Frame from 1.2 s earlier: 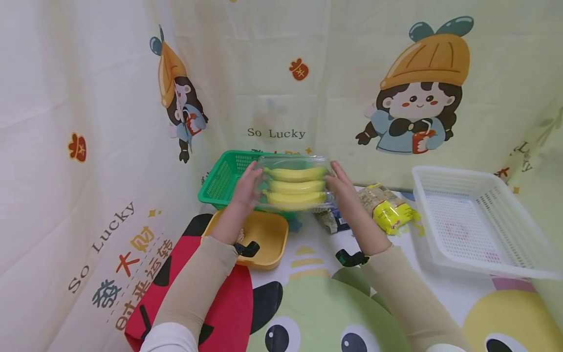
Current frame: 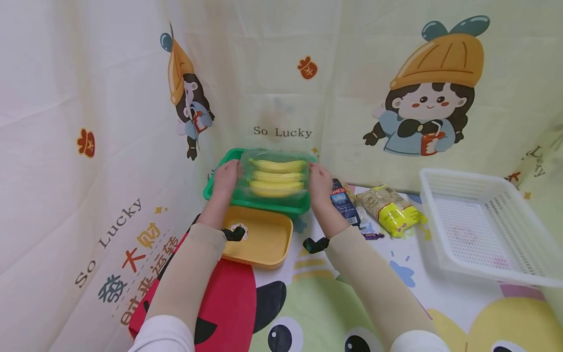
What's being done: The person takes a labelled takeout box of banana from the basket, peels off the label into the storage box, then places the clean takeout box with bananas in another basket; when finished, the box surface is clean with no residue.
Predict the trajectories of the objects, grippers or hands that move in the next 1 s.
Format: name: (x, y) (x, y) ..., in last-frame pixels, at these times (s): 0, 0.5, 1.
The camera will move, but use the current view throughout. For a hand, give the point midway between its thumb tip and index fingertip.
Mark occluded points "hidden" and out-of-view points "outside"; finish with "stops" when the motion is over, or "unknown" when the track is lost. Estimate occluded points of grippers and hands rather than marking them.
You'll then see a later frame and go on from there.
right hand: (309, 167) (299, 168) (298, 163)

